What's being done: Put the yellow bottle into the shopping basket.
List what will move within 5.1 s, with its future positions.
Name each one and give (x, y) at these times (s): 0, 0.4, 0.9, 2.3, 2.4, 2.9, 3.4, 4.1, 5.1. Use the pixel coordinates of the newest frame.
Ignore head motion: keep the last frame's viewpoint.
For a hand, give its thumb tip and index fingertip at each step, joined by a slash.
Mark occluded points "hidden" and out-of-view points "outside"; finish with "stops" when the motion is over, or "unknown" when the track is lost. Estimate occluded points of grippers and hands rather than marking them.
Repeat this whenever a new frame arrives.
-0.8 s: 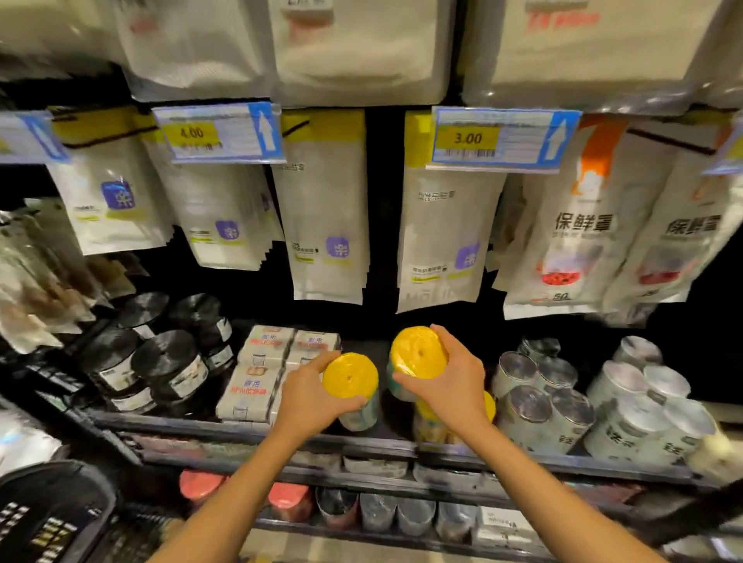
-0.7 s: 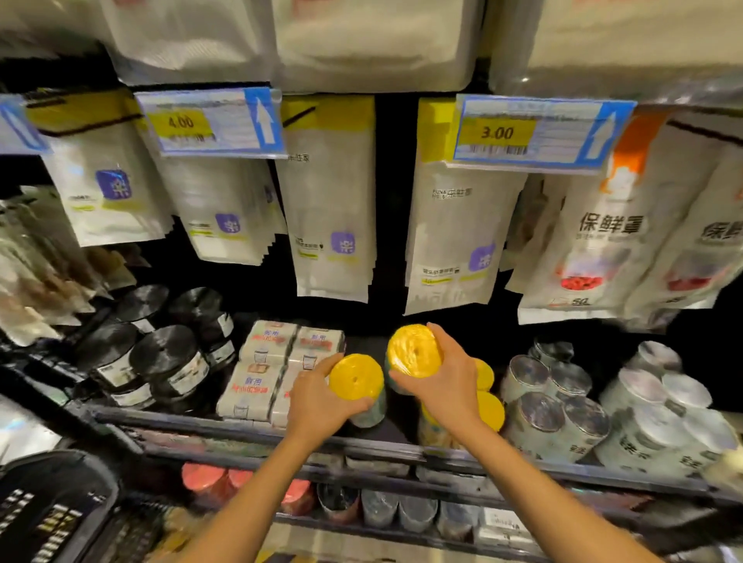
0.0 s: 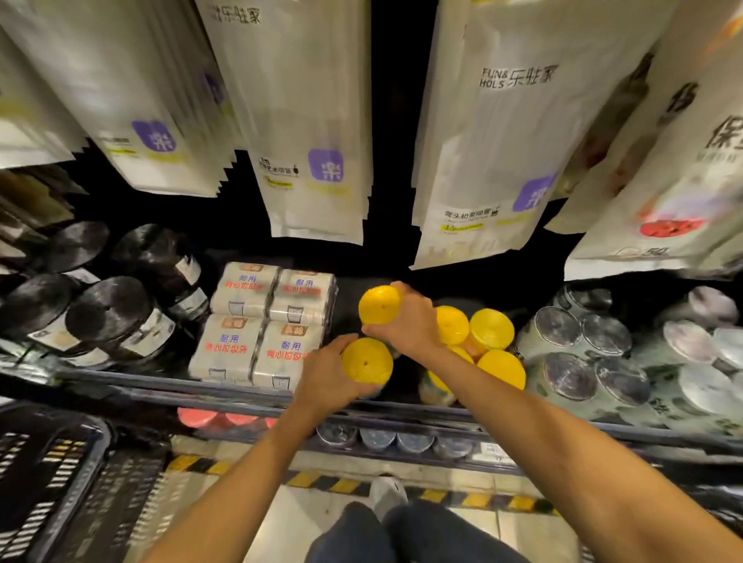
left hand: (380, 385)/(359, 333) (376, 381)/(354, 339) (368, 376)/(353, 335) outside outside outside outside outside outside
right hand: (358, 326)/(393, 283) (351, 321)/(389, 288) (354, 317)/(394, 286) outside outside outside outside outside outside

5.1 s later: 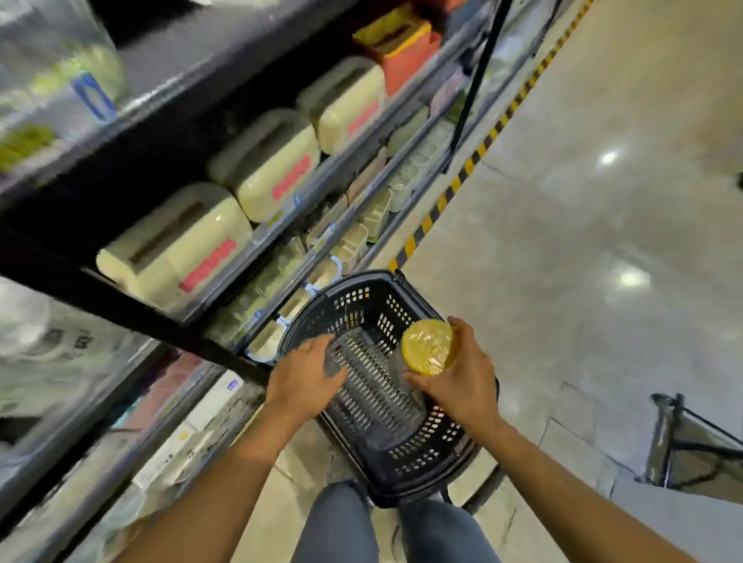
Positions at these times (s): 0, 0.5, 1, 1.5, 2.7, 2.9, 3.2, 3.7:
teal bottle with yellow lid: (423, 353) (376, 446) outside hidden outside outside outside outside
left hand: (348, 362)/(332, 327) (253, 533)/(202, 476) outside unknown
right hand: (400, 377)/(443, 320) (350, 504)/(366, 376) outside unknown

